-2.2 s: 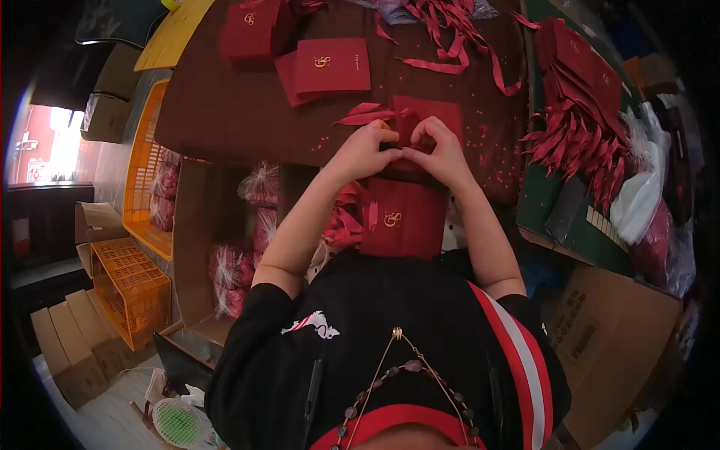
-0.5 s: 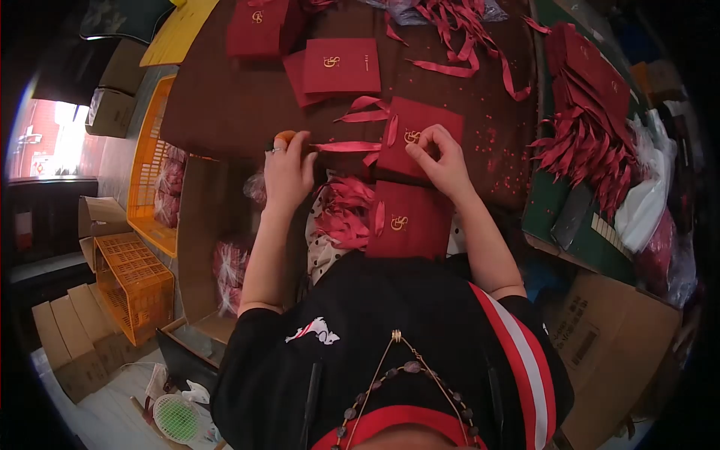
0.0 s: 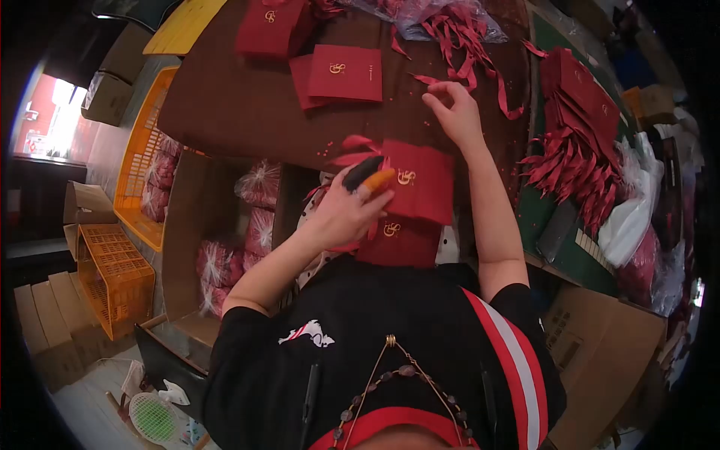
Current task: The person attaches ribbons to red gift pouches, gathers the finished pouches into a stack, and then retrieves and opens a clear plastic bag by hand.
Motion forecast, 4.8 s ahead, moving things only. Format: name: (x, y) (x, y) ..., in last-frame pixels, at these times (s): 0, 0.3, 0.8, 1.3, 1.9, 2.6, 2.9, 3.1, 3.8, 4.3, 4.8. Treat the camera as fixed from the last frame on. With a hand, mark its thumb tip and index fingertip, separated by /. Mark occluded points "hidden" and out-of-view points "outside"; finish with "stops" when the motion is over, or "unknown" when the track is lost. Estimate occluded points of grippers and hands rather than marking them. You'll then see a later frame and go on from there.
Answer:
red gift pouch with gold logo: (416, 181) (398, 227) stops
red gift pouch with gold logo: (347, 73) (347, 73) (382, 107) (401, 153) (400, 157) (419, 149) (417, 148) (421, 148) (430, 154) (436, 155) (434, 147)
red satin ribbon: (358, 155) (331, 192) hidden hidden hidden hidden hidden hidden hidden hidden hidden
red satin ribbon: (448, 81) (442, 69) (451, 78) (449, 102) (449, 97) (450, 94) (451, 94) (451, 99) (460, 104) (406, 130) (420, 112)
left hand: (378, 214)/(391, 193) (364, 244)/(374, 235) (379, 138)/(375, 116) (391, 152)/(369, 124) (389, 151)/(377, 127) (392, 161)/(384, 130) (394, 158)/(386, 127) (394, 164)/(389, 131) (396, 142)/(398, 129) (355, 124)/(352, 124) (415, 179)/(406, 148)
right hand: (426, 98)/(432, 90) (415, 83)/(421, 73) (439, 111)/(440, 111) (407, 140)/(411, 136) (400, 137)/(404, 134) (395, 137)/(400, 135) (399, 135)/(405, 136) (394, 135)/(402, 134) (409, 136)/(415, 131) (421, 136)/(441, 118) (458, 83)/(470, 91)

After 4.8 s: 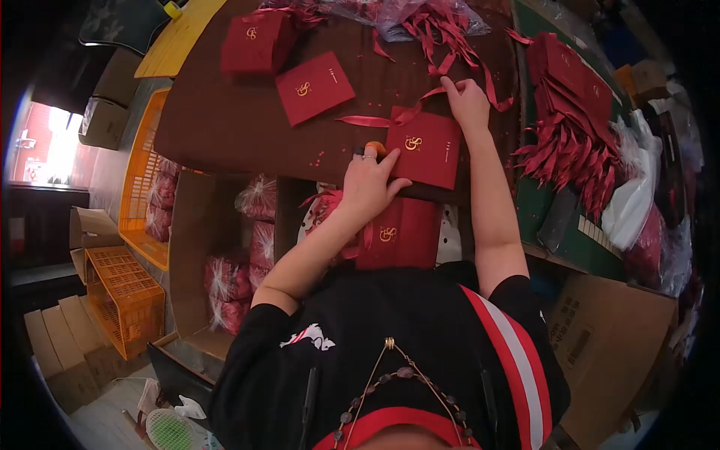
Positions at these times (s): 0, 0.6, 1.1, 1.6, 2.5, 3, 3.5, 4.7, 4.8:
red gift pouch with gold logo: (424, 147) (420, 146) (426, 146) (425, 146) (426, 154) (425, 155) (425, 157) (392, 153) (393, 153)
red satin ribbon: (407, 114) (398, 118) (407, 122) (406, 123) (399, 130) (399, 131) (370, 158) hidden hidden
red satin ribbon: (491, 90) (491, 90) (491, 90) (491, 90) (491, 90) (491, 90) (491, 90) (457, 150) (457, 153)
left hand: (407, 181)/(395, 151) (402, 167)/(379, 149) (393, 170)/(382, 154) (391, 170)/(387, 159) (385, 171)/(386, 159) (387, 167)/(389, 158) (308, 155)/(312, 148) (375, 127)/(353, 107) (383, 137)/(360, 117)
right hand: (443, 80)/(457, 86) (419, 146)/(420, 140) (403, 160)/(408, 158) (399, 163)/(406, 160) (398, 164)/(403, 153) (400, 165)/(422, 159) (402, 171)/(425, 167) (458, 121)/(466, 119) (448, 107)/(460, 106)

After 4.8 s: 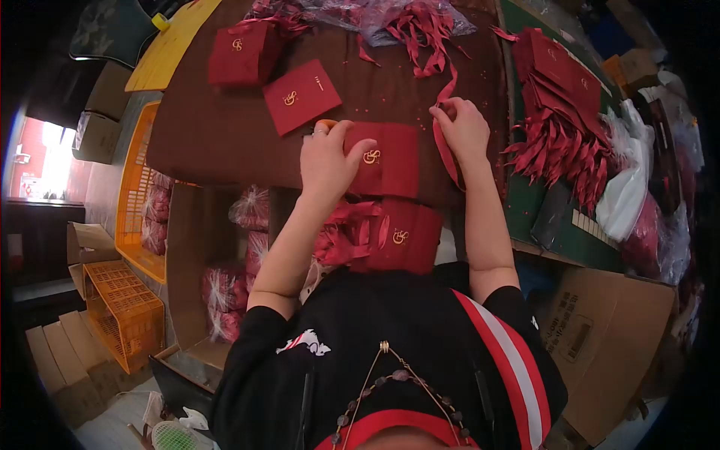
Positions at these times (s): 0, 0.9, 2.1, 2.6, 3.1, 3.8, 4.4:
red gift pouch with gold logo: (380, 159) (380, 159) (379, 168) (385, 169) (393, 168) (403, 163) (404, 148)
red satin ribbon: (446, 155) (443, 174) (382, 145) (376, 146) (373, 146) (343, 130) (387, 135)
left hand: (370, 143)/(346, 124) (368, 159)/(336, 136) (369, 167)/(353, 141) (368, 165)/(357, 140) (369, 172)/(366, 150) (309, 135)/(307, 135) (378, 175)/(371, 149)
right hand: (435, 109)/(447, 107) (431, 107)/(428, 104) (369, 148)/(371, 144) (373, 145)/(375, 140) (375, 147)/(380, 143) (380, 153)/(388, 128) (459, 162)/(464, 162)

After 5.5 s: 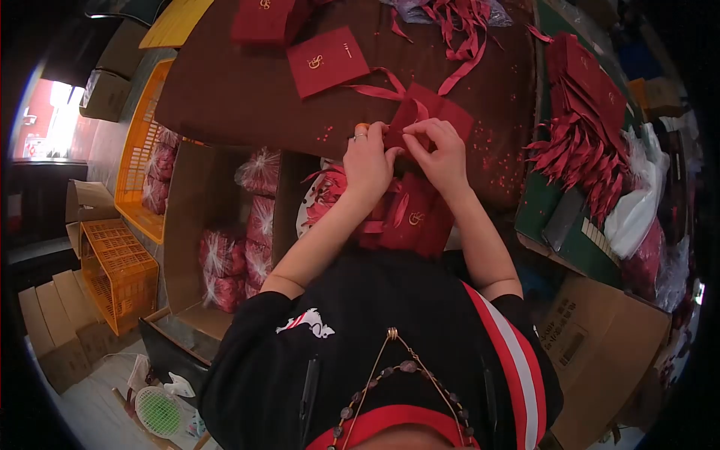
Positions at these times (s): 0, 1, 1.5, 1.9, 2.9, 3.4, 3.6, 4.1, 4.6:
red gift pouch with gold logo: (430, 124) (433, 126) (435, 128) (435, 131) (436, 132) (445, 177) (428, 220) (414, 227) (404, 218)
red satin ribbon: (409, 99) (408, 99) (408, 100) (408, 101) (398, 84) (392, 121) (375, 168) hidden hidden
red satin ribbon: (462, 71) (462, 71) (462, 71) (462, 71) (489, 61) (507, 67) (508, 71) (497, 94) (472, 94)
left hand: (397, 148)/(382, 130) (395, 151)/(391, 131) (393, 138)/(394, 128) (397, 139)/(399, 132) (407, 162)/(422, 130) (416, 215)/(421, 190) (409, 241)/(420, 220) (383, 249)/(391, 234) (367, 103)/(345, 75)
right hand: (409, 138)/(412, 132) (401, 134)/(406, 133) (411, 140)/(411, 135) (414, 137)/(422, 129) (450, 97)/(448, 88) (463, 87)/(466, 88) (463, 88)/(466, 90) (442, 106)/(445, 100) (440, 107)/(439, 94)

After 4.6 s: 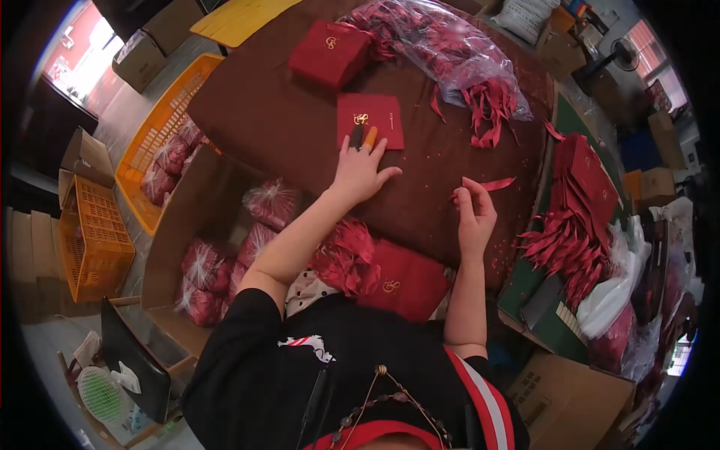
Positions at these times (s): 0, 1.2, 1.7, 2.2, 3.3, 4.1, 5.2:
red gift pouch with gold logo: (370, 121) (434, 184) (433, 196) (434, 198) (436, 200) (439, 203) (446, 202)
red satin ribbon: (491, 186) (494, 189) (495, 187) (492, 186) (488, 185) (445, 181) (453, 182)
left hand: (396, 170)/(383, 139) (418, 187)/(409, 154) (417, 188)/(417, 164) (418, 194)/(420, 163) (419, 198)/(419, 167) (393, 160)/(393, 159) (418, 218)/(407, 194)
right hand: (461, 190)/(462, 179) (441, 184)/(443, 180) (439, 175)/(440, 170) (433, 176)/(437, 174) (428, 178)/(430, 173) (434, 188)/(446, 176) (499, 173)/(499, 165)

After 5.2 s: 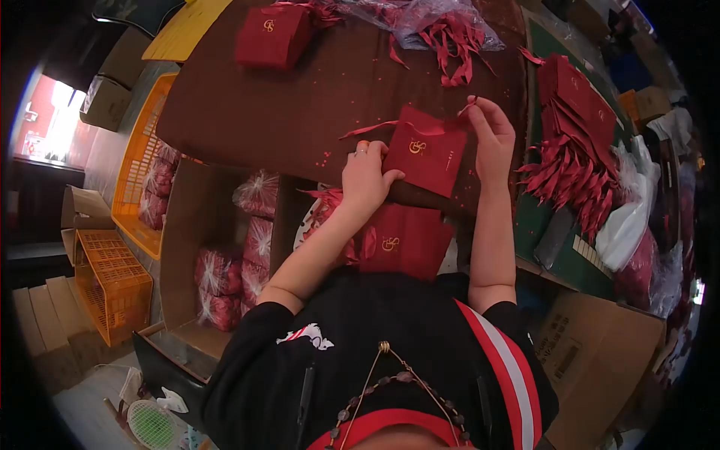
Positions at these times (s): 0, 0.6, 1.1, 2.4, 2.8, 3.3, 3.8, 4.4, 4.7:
red gift pouch with gold logo: (426, 151) (427, 148) (427, 149) (432, 143) (434, 142) (420, 152) (400, 157) (395, 150) (398, 151)
red satin ribbon: (425, 128) (407, 128) (405, 128) (375, 145) (372, 129) (350, 154) hidden hidden hidden
red satin ribbon: hidden hidden hidden hidden (458, 76) (465, 122) (471, 165) (485, 186) (481, 186)
left hand: (400, 173)/(382, 151) (393, 171)/(383, 154) (390, 174)/(385, 153) (328, 135)/(328, 132) (394, 178)/(409, 158) (386, 197)/(397, 173) (362, 154)/(366, 139) (379, 126)/(362, 109) (387, 149)/(364, 124)
right hand: (473, 107)/(471, 99) (407, 163)/(411, 160) (405, 163)/(409, 159) (416, 157)/(429, 152) (442, 100)/(448, 89) (472, 156)/(476, 152) (450, 126)/(456, 116) (407, 138)/(410, 134) (403, 136)/(407, 130)

